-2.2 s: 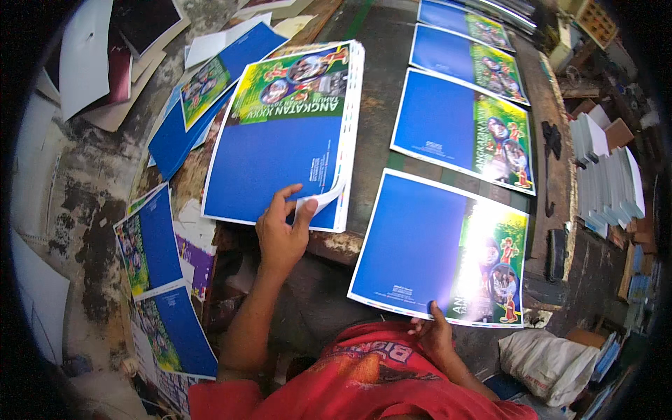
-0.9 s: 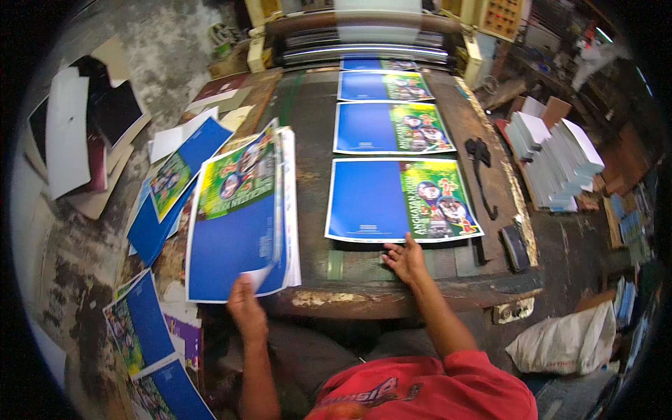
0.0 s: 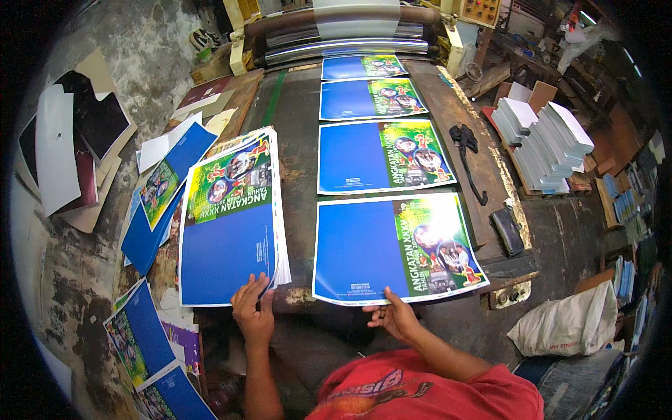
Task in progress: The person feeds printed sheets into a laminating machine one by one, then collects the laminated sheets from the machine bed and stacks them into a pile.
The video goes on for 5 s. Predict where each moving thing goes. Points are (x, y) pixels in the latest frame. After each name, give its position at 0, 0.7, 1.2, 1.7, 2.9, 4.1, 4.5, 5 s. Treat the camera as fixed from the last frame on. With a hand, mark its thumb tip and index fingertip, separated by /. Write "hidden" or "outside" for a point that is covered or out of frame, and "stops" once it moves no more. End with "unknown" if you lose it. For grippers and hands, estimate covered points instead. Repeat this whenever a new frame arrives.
blue and green printed sheet: (397, 248) (388, 199) (369, 74) stops
blue and green printed sheet: (229, 220) (226, 217) (373, 248) (396, 261) (371, 101) stops
blue and green printed sheet: hidden hidden (230, 221) (230, 221) (230, 221) (369, 230) (392, 225) (390, 192)
left hand: (271, 290)/(266, 280) (243, 285)/(253, 283) (296, 297)/(275, 271) (267, 290)/(263, 280) (264, 289)/(264, 282) (316, 309)/(294, 277) (273, 293)/(268, 279) (260, 286)/(267, 284)
right hand: (389, 288)/(371, 299) (391, 243)/(375, 247) (388, 287)/(380, 293) (402, 301)/(380, 314) outside (375, 271)/(369, 278) (382, 264)/(370, 273) (390, 232)/(371, 242)

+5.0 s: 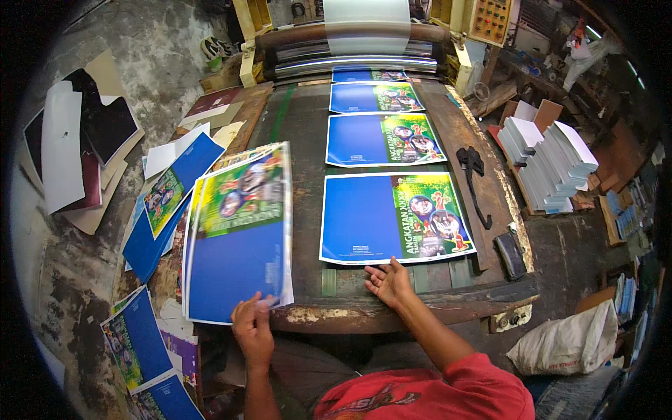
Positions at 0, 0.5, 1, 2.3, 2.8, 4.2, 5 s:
blue and green printed sheet: (395, 216) (391, 188) stops
blue and green printed sheet: (239, 233) (390, 275) (396, 269) (363, 86) stops
blue and green printed sheet: hidden (235, 234) (235, 234) (378, 262) (400, 275) (361, 122) (361, 122)
blue and green printed sheet: hidden hidden hidden (235, 235) (235, 235) (404, 301) (386, 253)
left hand: (262, 304)/(269, 302) (295, 309)/(277, 286) (276, 306)/(272, 295) (309, 322)/(294, 297) (277, 307)/(272, 297) (273, 305)/(271, 296) (272, 310)/(275, 305)
right hand: (393, 254)/(373, 263) (385, 319)/(376, 328) (395, 306)/(372, 322) (388, 298)/(380, 304) (399, 312)/(378, 323) (399, 347)/(381, 354) (409, 304)/(398, 299)

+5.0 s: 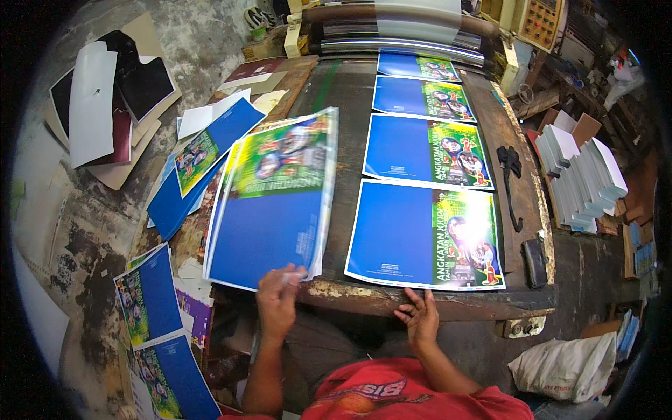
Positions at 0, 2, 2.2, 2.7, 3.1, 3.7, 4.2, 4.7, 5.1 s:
blue and green printed sheet: (425, 234) (422, 149) stops
blue and green printed sheet: (273, 199) (422, 103) stops
blue and green printed sheet: hidden (263, 205) (254, 203) (401, 257) (427, 289) (429, 249) (432, 221) (411, 104) (411, 104)
blue and green printed sheet: hidden hidden hidden (265, 203) (265, 203) (265, 203) (265, 203) (267, 203) (301, 199)
left hand: (297, 278)/(301, 275) (274, 262)/(279, 259) (235, 259)/(251, 253) (340, 323)/(337, 308) (300, 277)/(299, 268) (301, 282)/(295, 281) (288, 281)/(287, 276) (279, 278)/(279, 277) (305, 293)/(306, 287)
right hand: (432, 293)/(421, 286) (437, 307)/(439, 295) (438, 307)/(431, 295) (421, 297)/(410, 294) (412, 332)/(397, 336) (426, 301)/(412, 296) (387, 185)/(399, 167) (408, 197)/(409, 174) (428, 237)/(420, 234)

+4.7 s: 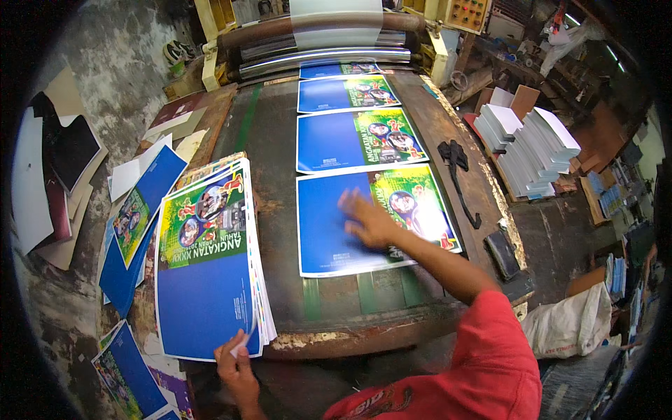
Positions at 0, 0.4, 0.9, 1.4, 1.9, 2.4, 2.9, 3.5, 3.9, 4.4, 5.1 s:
blue and green printed sheet: (206, 265) (237, 257) (389, 279) (384, 238) (356, 90) stops
blue and green printed sheet: hidden hidden (199, 270) (201, 278) (382, 299) (392, 313) (380, 280) (339, 254) (339, 254) (371, 197) (365, 109)
blue and green printed sheet: hidden hidden hidden hidden (206, 261) (206, 261) (206, 261) (201, 255) (215, 265) (205, 266) (358, 263)
left hand: (239, 344)/(240, 340) (267, 358)/(267, 350) (271, 349)/(253, 328) (253, 340)/(253, 331) (298, 356)/(271, 325) (281, 337)/(257, 315) (274, 333)/(255, 319) (225, 331)/(238, 324) (260, 327)/(259, 323) (260, 341)/(257, 331) (282, 344)/(260, 321)
right hand: (355, 222)/(352, 196) (384, 267)/(375, 262) (385, 323)/(372, 330) (400, 290)/(381, 296) (401, 336)/(390, 341) (406, 353)/(386, 360) (417, 334)/(401, 332) (240, 165)/(232, 175) (221, 188)/(226, 156) (388, 206)/(399, 196) (369, 303)/(362, 308)

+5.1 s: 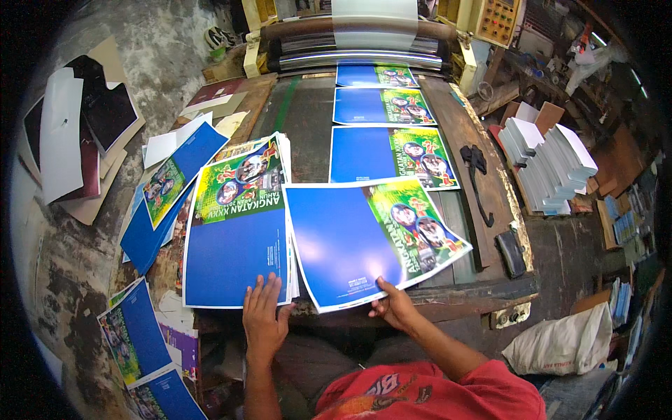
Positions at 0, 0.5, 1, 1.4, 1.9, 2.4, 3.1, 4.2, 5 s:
blue and green printed sheet: (373, 239) (399, 219) (400, 153) stops
blue and green printed sheet: (236, 224) (236, 224) (221, 221) (368, 248) (406, 257) (445, 234) (393, 127) stops
blue and green printed sheet: hidden hidden hidden (244, 231) (244, 231) (258, 235) (438, 294) (389, 214) (389, 214)
blue and green printed sheet: hidden hidden hidden hidden hidden hidden (261, 236) (234, 242) (400, 295)
left hand: (295, 306)/(279, 282) (285, 306)/(275, 291) (212, 290)/(222, 281) (325, 338)/(317, 319) (278, 302)/(273, 288) (258, 298)/(255, 290) (296, 315)/(281, 288) (232, 299)/(244, 291) (299, 315)/(285, 295)
right hand: (379, 279)/(373, 284) (394, 249)/(377, 258) (398, 235)/(387, 237) (390, 289)/(380, 295) (396, 290)/(377, 300) (384, 272)/(379, 266) (385, 330)/(373, 334) (410, 300)/(405, 290) (401, 331)/(390, 337)

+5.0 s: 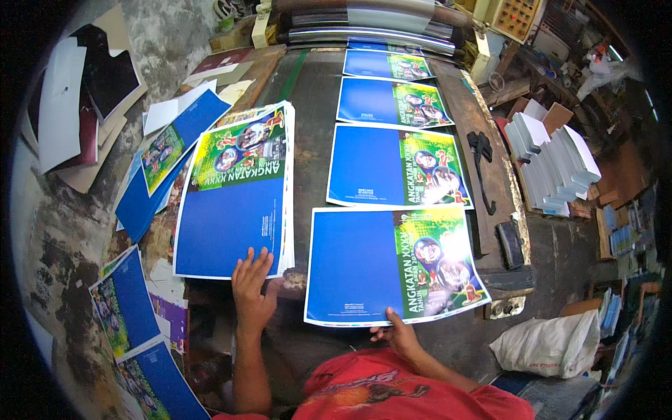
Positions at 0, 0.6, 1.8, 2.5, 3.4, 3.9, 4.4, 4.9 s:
blue and green printed sheet: (394, 265) (392, 231) (419, 155) stops
blue and green printed sheet: (233, 193) (233, 193) (357, 222) (407, 243) (408, 172) stops
blue and green printed sheet: hidden hidden (233, 193) (233, 193) (375, 242) (401, 275) (404, 239) (405, 213)
left hand: (284, 279)/(271, 256) (273, 273)/(267, 256) (311, 309)/(309, 293) (272, 268)/(269, 260) (310, 307)/(301, 276) (284, 275)/(273, 256) (264, 260)/(261, 247) (277, 273)/(271, 271)
right hand: (391, 307)/(378, 313) (413, 273)/(387, 281) (394, 270)/(384, 267) (399, 283)/(375, 291) (396, 283)/(386, 285) (396, 324)/(380, 328) (408, 291)/(391, 289) outside/(361, 388)

